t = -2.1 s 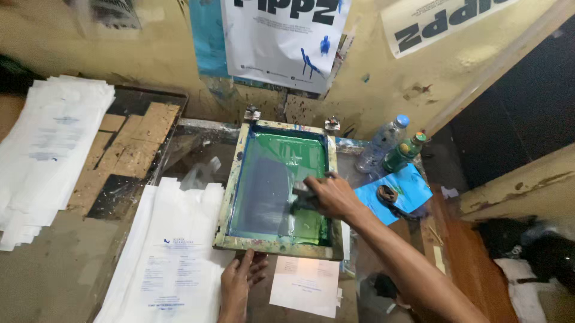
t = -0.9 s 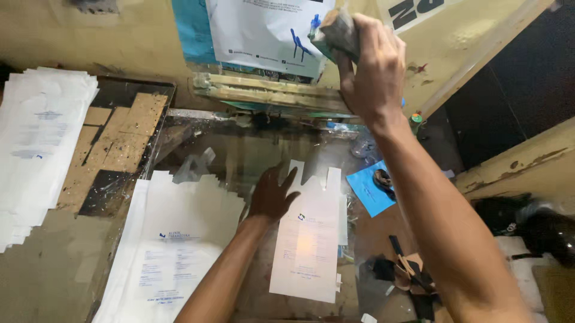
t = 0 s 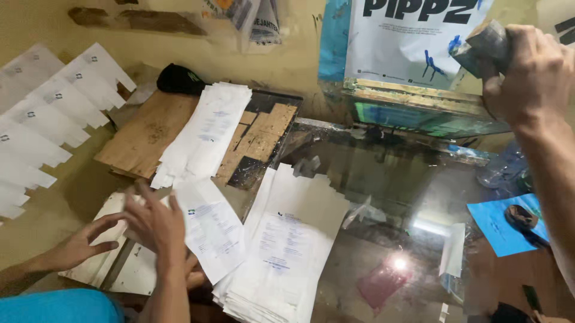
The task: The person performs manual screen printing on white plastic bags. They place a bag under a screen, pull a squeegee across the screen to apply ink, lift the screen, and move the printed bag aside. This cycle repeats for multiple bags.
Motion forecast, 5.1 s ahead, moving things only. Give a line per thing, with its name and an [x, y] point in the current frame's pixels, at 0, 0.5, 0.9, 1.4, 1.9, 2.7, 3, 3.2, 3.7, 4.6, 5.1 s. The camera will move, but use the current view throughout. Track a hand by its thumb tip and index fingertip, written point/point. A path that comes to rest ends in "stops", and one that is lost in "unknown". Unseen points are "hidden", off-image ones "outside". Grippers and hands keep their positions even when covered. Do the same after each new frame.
wooden screen printing frame: [422, 109] [419, 108] [407, 102] [411, 105] [410, 104] [409, 104] [406, 103] [408, 102] [408, 103] [390, 183] [383, 187]
ink-stained squeegee: [483, 50] [491, 53] [476, 49] [478, 49] [478, 50] [478, 51] [474, 57] [476, 54] [474, 56] [451, 155] [415, 174]
white plastic bag: [208, 229] [185, 204] hidden hidden hidden hidden hidden hidden hidden hidden hidden
white plastic bag: [287, 240] [299, 239] [408, 249] [411, 249] [414, 250] [413, 249] [413, 249] [413, 249] [412, 248] [401, 282] [401, 282]
left hand: [174, 199]/[140, 186] [321, 251]/[325, 230] [452, 296]/[436, 254] [381, 259]/[390, 230] [387, 267]/[392, 234] [386, 265]/[392, 233] [385, 265]/[391, 232] [386, 265]/[393, 232] [386, 264]/[392, 232] [355, 231]/[360, 231] [347, 246]/[348, 250]
right hand: [485, 68]/[510, 44] [499, 84]/[514, 45] [477, 71]/[496, 39] [475, 74]/[496, 39] [479, 70]/[500, 47] [477, 70]/[503, 46] [480, 68]/[507, 59] [478, 68]/[506, 57] [480, 67]/[508, 59] [459, 173]/[466, 150] [417, 184]/[415, 168]

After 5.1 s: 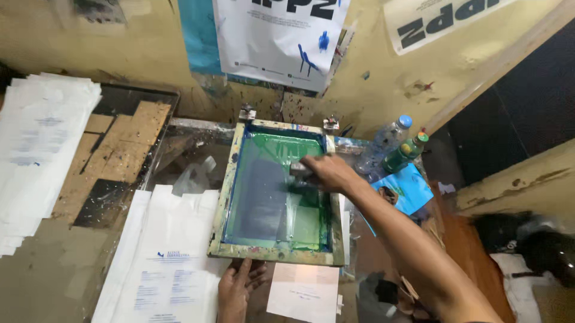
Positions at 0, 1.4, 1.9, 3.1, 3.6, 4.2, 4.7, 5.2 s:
wooden screen printing frame: [279, 191] [276, 193] [282, 110] [310, 117] [293, 110] stops
ink-stained squeegee: [305, 175] [304, 196] [342, 48] [356, 57] [350, 44] [347, 47] [347, 53] [348, 53]
white plastic bag: [304, 291] [304, 291] [310, 254] [18, 294] hidden hidden hidden hidden
white plastic bag: [172, 265] [172, 265] [172, 265] [175, 289] [311, 264] [303, 272] [307, 275] [314, 258]
left hand: [249, 265]/[251, 267] [247, 266]/[253, 272] [304, 217]/[301, 202] [193, 298]/[194, 269] [341, 292]/[330, 259] [328, 291]/[319, 232] [328, 260]/[326, 213] [294, 277]/[294, 241]
right hand: [308, 184]/[305, 169] [315, 206]/[306, 192] [349, 72]/[360, 40] [370, 75]/[370, 46] [357, 73]/[368, 35] [353, 65]/[371, 51] [352, 63]/[371, 56] [357, 68]/[376, 56]

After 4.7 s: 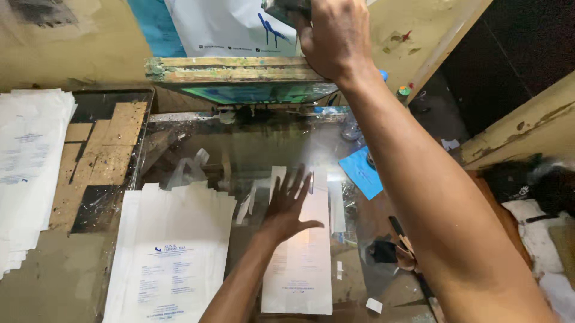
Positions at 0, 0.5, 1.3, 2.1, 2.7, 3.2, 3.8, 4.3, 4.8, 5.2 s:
wooden screen printing frame: [246, 81] [246, 79] [246, 79] [246, 79] [238, 78] [260, 166] [264, 173] [262, 173] [264, 174] [235, 90]
ink-stained squeegee: [287, 8] [289, 8] [286, 1] [288, 2] outside [293, 135] [294, 178] [291, 170] [291, 171] [281, 17]
white plastic bag: [298, 244] [304, 227] [306, 224] [307, 224] [286, 265] [286, 265] [286, 265] [286, 265] [286, 265] [297, 216]
left hand: [318, 227]/[308, 182] [287, 248]/[282, 214] [290, 252]/[285, 219] [290, 251]/[285, 218] [244, 202]/[249, 176] [255, 241]/[249, 234] [245, 243]/[252, 247] [240, 242]/[252, 243] [237, 242]/[249, 244] [292, 185]/[277, 157]
right hand: [295, 18]/[313, 7] [302, 22]/[317, 5] [298, 25]/outside [298, 20]/outside [296, 37]/[296, 3] [306, 154]/[301, 136] [303, 195]/[299, 178] [301, 185]/[294, 167] [302, 178]/[291, 166] [294, 44]/outside

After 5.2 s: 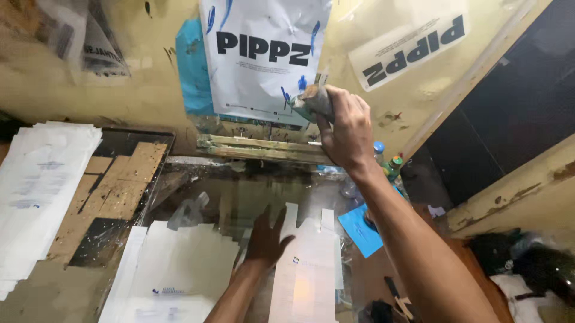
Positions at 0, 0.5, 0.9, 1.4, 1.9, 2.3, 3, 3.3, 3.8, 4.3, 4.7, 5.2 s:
wooden screen printing frame: [268, 151] [273, 140] [277, 148] [272, 139] [288, 143] [282, 146] [273, 148] [270, 145] [274, 147] [274, 146] [272, 147] [273, 222]
ink-stained squeegee: [313, 103] [316, 92] [313, 98] [314, 92] [317, 92] [320, 95] [311, 98] [312, 97] [312, 99] [312, 98] [312, 99] [308, 188]
white plastic bag: [304, 269] [265, 275] outside outside outside hidden hidden hidden hidden hidden hidden hidden
white plastic bag: [180, 280] [180, 280] [180, 280] [180, 280] [175, 310] [181, 304] [303, 285] [302, 278] [306, 283] [307, 282] [304, 287] [295, 320]
left hand: [297, 238]/[286, 210] [212, 256]/[213, 249] [179, 316]/[142, 297] [298, 230]/[288, 207] outside/[231, 318] outside/[204, 293] [290, 304]/[288, 275] [283, 299]/[282, 267] [286, 300]/[286, 270] [286, 299]/[285, 269] [282, 291]/[278, 256] [248, 287]/[241, 299]
right hand: [319, 122]/[326, 94] [322, 113]/[323, 86] [320, 120]/[323, 91] [321, 116]/[324, 87] [326, 114]/[331, 87] [335, 122]/[332, 92] [316, 118]/[321, 91] [317, 118]/[321, 91] [318, 117]/[325, 90] [318, 115]/[328, 89] [318, 117]/[323, 94] [320, 204]/[318, 183]

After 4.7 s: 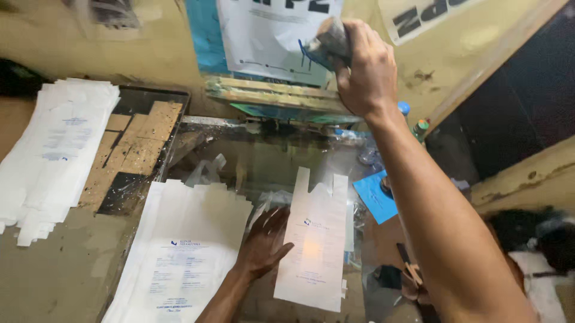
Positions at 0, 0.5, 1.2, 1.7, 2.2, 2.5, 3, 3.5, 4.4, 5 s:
wooden screen printing frame: [283, 100] [285, 181] [281, 180] [283, 179] [284, 180] [275, 123] [286, 97] [302, 97] [290, 99] [288, 100]
ink-stained squeegee: [328, 44] [322, 148] [311, 200] [311, 184] [311, 182] [333, 82] [333, 50] [338, 43] stops
white plastic bag: [313, 242] [302, 270] [302, 270] [302, 270] [302, 270] [309, 238] [294, 230] [54, 298] [89, 254] [89, 254]
white plastic bag: [187, 258] [187, 258] [187, 258] [187, 258] [187, 258] [187, 258] [187, 258] [187, 258] [306, 239] [318, 241]
left hand: [292, 246]/[289, 213] [260, 241]/[255, 251] [253, 247]/[264, 251] [253, 246]/[261, 251] [251, 245]/[262, 252] [282, 192]/[290, 177] [266, 207]/[268, 205] [46, 268]/outside [344, 263]/[339, 235] [295, 258]/[298, 228]
right hand: [334, 66]/[341, 37] [334, 164]/[333, 143] [319, 213]/[313, 194] [317, 202]/[313, 181] [319, 190]/[310, 175] [341, 96]/[348, 74] [352, 63]/[358, 70] [357, 59]/[362, 39] [341, 66]/[348, 34] [345, 68]/[352, 34]

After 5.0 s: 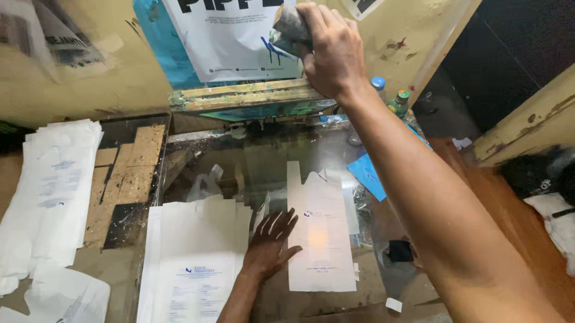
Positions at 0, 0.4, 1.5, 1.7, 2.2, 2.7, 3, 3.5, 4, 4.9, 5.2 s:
wooden screen printing frame: [253, 100] [256, 101] [263, 167] [278, 182] [281, 184] [278, 181] [277, 178] [276, 177] [246, 118] [276, 90] [271, 100]
ink-stained squeegee: [291, 32] [294, 34] [295, 154] [304, 134] [300, 153] [309, 209] [303, 175] [304, 192] [290, 60] [299, 32] [296, 37]
white plastic bag: [319, 231] [322, 230] [297, 261] [297, 261] [297, 261] [297, 261] [297, 261] [297, 261] [310, 229] [78, 317] outside
left hand: [300, 253]/[298, 223] [301, 253]/[298, 224] [241, 224]/[251, 220] [263, 244]/[269, 250] [263, 253]/[268, 250] [264, 254]/[266, 258] [256, 253]/[267, 253] [259, 251]/[268, 255] [286, 190]/[288, 170] outside [223, 309]/[204, 272]
right hand: [302, 56]/[299, 21] [304, 53]/[312, 28] [310, 154]/[312, 137] [315, 144]/[309, 126] [304, 164]/[298, 149] [314, 220]/[309, 198] [312, 184]/[304, 171] [321, 197]/[304, 188] [299, 75]/[301, 53] [301, 39]/[303, 9] [316, 62]/[310, 29]

